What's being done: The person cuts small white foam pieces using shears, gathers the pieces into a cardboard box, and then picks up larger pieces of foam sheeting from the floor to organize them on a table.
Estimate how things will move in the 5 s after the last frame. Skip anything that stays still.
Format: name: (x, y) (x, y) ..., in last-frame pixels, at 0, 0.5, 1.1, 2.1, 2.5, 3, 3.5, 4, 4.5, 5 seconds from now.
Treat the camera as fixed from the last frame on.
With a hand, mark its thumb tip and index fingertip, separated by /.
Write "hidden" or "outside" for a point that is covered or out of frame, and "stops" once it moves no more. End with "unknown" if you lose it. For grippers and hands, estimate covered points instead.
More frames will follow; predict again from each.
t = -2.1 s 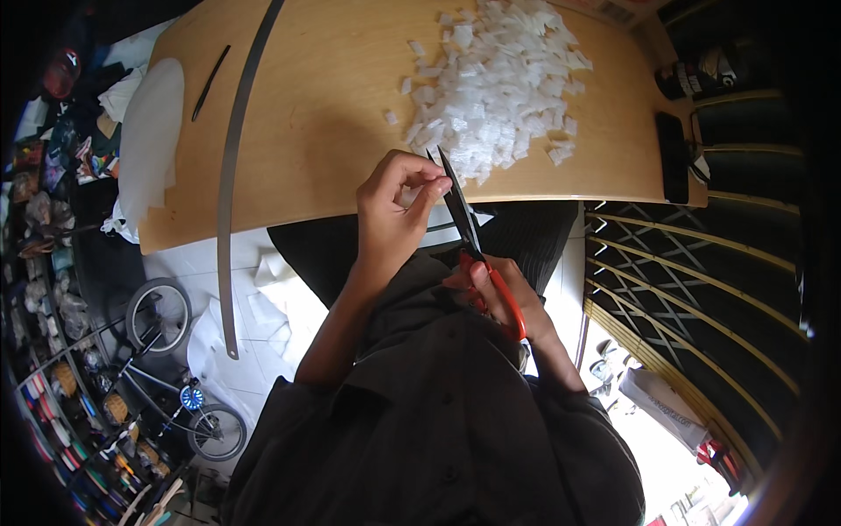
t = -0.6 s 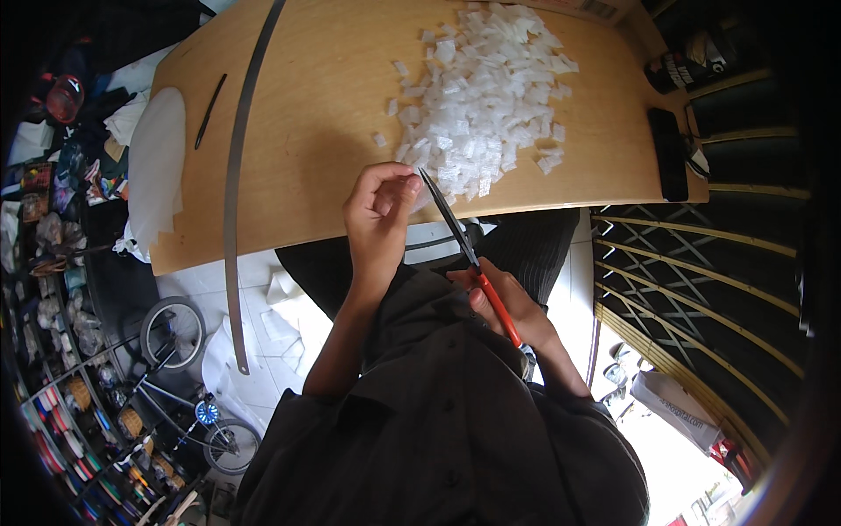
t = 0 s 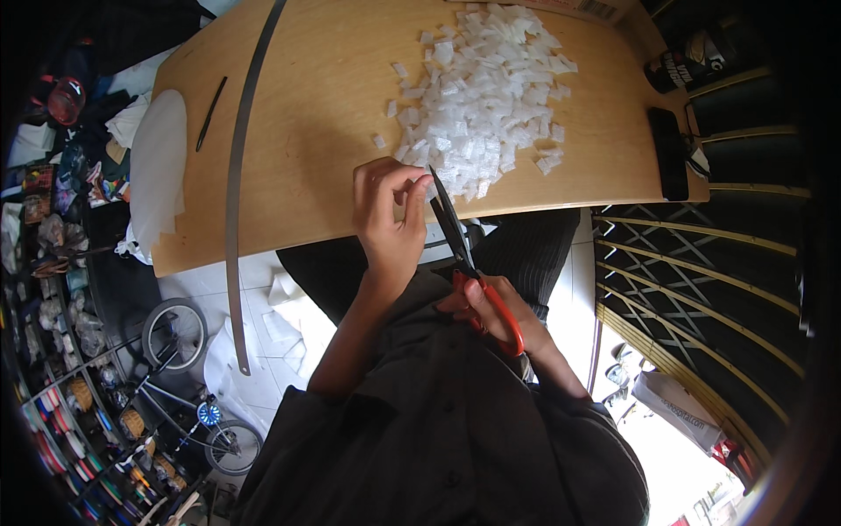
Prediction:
orange-handled shears: (469, 268) (470, 269) (478, 262) (467, 263) (461, 263) (467, 263) (484, 246) (604, 151) (618, 119) (613, 120)
small white foam strip: (428, 181) (432, 172) (451, 186) (419, 169) (428, 175) (448, 188) (434, 181) hidden hidden hidden
left hand: (428, 179)/(419, 174) (445, 163)/(425, 165) (444, 191)/(444, 186) (418, 168)/(410, 169) (422, 174)/(415, 174) (446, 199)/(445, 182) (428, 183)/(427, 178) (401, 135)/(384, 104) (425, 152)/(393, 107) (434, 148)/(392, 100)
right hand: (470, 280)/(454, 303) (465, 277)/(461, 322) (477, 278)/(454, 304) (470, 303)/(466, 293) (475, 300)/(454, 285) (471, 286)/(460, 305) (463, 279)/(480, 294) (581, 167)/(606, 177) (610, 129)/(630, 143) (605, 126)/(628, 135)

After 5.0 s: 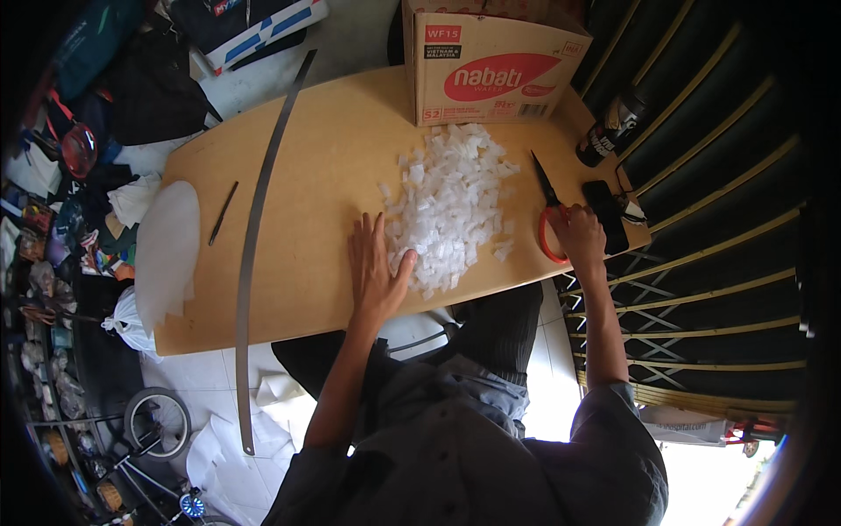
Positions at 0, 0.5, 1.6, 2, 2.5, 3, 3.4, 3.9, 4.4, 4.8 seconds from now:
bunch of small white foam pieces: (449, 208) (450, 204) (429, 213) (433, 212) (440, 170) (482, 6) (472, 37) (440, 150) (440, 150) (447, 190)
left hand: (413, 252)/(379, 215) (468, 275)/(422, 211) (450, 175)/(438, 143) (438, 179)/(433, 173) (419, 117)/(432, 123) outside (457, 16)/(462, 29) outside (385, 167)/(372, 151) (442, 178)/(428, 149)
right hand: (547, 211)/(568, 212) (456, 138)/(466, 121) (427, 260)/(458, 198) (434, 221)/(446, 175) (457, 162)/(456, 111) (486, 13)/outside (473, 30)/(486, 20) (500, 27)/(501, 26) (512, 97)/(512, 80) (464, 168)/(480, 144)

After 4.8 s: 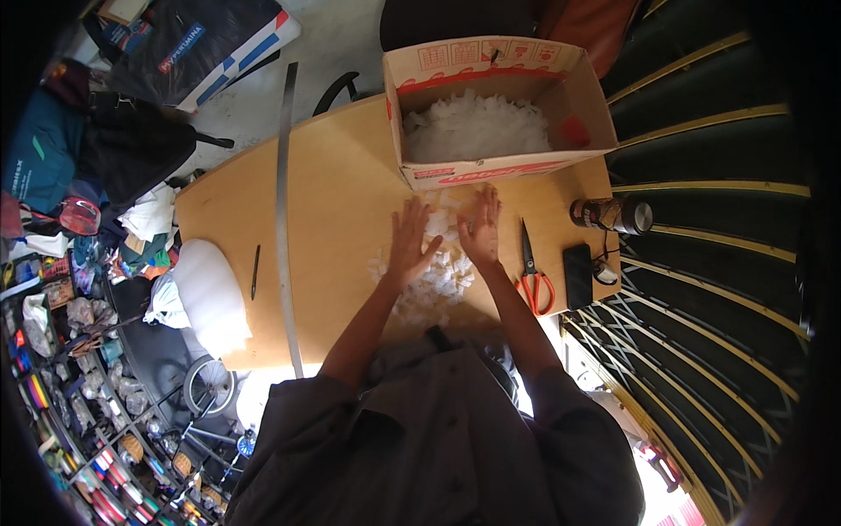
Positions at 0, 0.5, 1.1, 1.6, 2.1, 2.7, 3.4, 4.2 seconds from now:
bunch of small white foam pieces: (439, 263) (441, 273) (430, 275) (424, 269) (430, 270) (419, 254) (442, 208) (477, 126)
left hand: (437, 236)/(425, 205) (441, 249)/(439, 218) (404, 286)/(381, 258) (380, 313)/(353, 289) (423, 298)/(403, 250) (423, 274)/(419, 249) (454, 214)/(462, 178) (468, 123)/(475, 116)
right hand: (458, 219)/(476, 193) (459, 248)/(477, 219) (450, 327)/(482, 295) (400, 329)/(407, 293) (435, 266)/(454, 224) (413, 266)/(422, 245) (473, 178)/(470, 186) (481, 128)/(483, 120)

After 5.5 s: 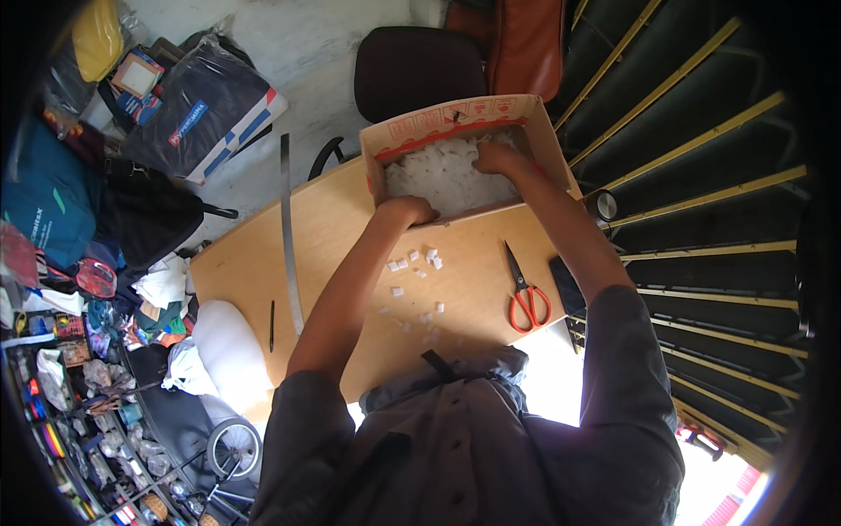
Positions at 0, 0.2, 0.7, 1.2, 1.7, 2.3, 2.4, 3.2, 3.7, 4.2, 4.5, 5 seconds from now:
nabati cardboard box: (463, 164) (467, 167) (485, 185) (472, 173) stops
left hand: (435, 214)/(424, 217) (443, 219)/(425, 217) (448, 231)/(435, 227) (449, 179)/(442, 175) (356, 286)/(345, 271) (407, 315)/(383, 295) (399, 299)/(377, 279) (424, 330)/(394, 305) (429, 312)/(402, 287) (454, 341)/(452, 303) (452, 325)/(453, 302) (441, 301)/(442, 297)
right hand: (474, 175)/(484, 165) (477, 193)/(481, 181) (458, 206)/(432, 191) (475, 181)/(478, 169) (477, 194)/(480, 181) (414, 290)/(416, 259) (425, 307)/(429, 274) (416, 282)/(409, 259) (442, 333)/(451, 295) (460, 331)/(466, 295) (460, 329)/(467, 298) (465, 320)/(463, 299)

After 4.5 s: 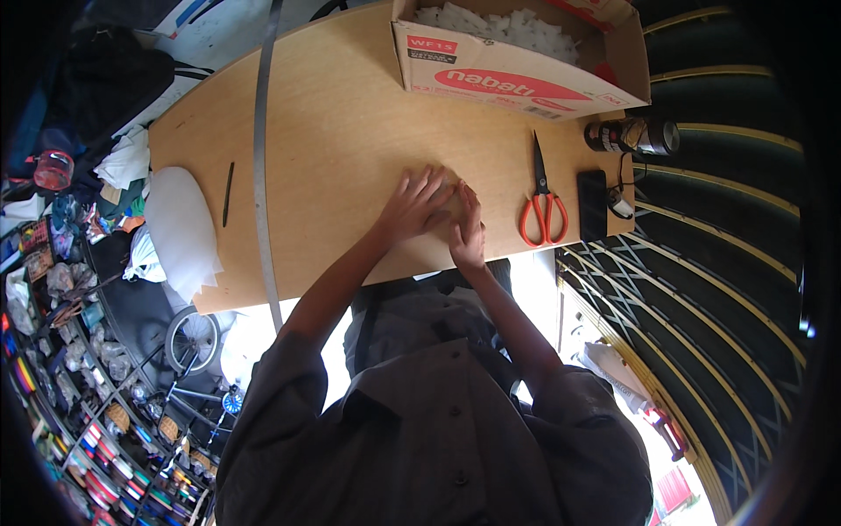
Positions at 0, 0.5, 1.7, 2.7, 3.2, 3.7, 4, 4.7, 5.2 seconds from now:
left hand: (448, 216)/(454, 188) (438, 185)/(441, 180) (359, 208)/(361, 221) (360, 174)/(362, 189) (365, 168)/(364, 184) outside outside outside (262, 172)/(266, 165)
right hand: (456, 223)/(475, 186) (466, 213)/(468, 187) (398, 203)/(393, 190) (414, 205)/(407, 194) (482, 79)/(484, 77) (542, 2)/(543, 6) (571, 17)/(568, 20) outside (430, 105)/(431, 92)

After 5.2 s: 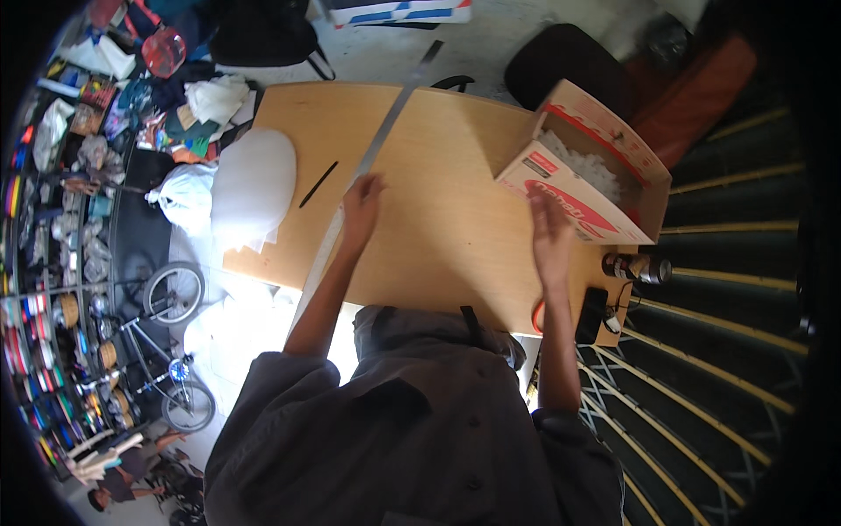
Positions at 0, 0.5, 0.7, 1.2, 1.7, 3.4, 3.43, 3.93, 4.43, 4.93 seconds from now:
long metal ruler: (340, 213) (348, 220) (348, 213) (341, 205) (392, 229) (435, 162) stops
round white foam sheets: (254, 188) (254, 188) (254, 188) (254, 188) (254, 188) (277, 193) (280, 194) (285, 214) (276, 197) (346, 182)
left hand: (380, 184)/(381, 180) (332, 307)/(316, 299) (323, 312)/(310, 308) (326, 266)/(329, 255) (377, 292)/(382, 298) (248, 207)/(232, 202) (249, 211)/(233, 204) (261, 252)/(239, 243) (248, 224)/(206, 183) (289, 208)/(297, 189)
right hand: (533, 201)/(533, 193) (340, 229)/(350, 225) (344, 236)/(356, 238) (336, 233)/(334, 239) (398, 242)/(392, 252) (376, 232)/(387, 217) (354, 222)/(364, 207) (316, 201)/(338, 191) (333, 206)/(341, 187) (420, 199)/(463, 176)

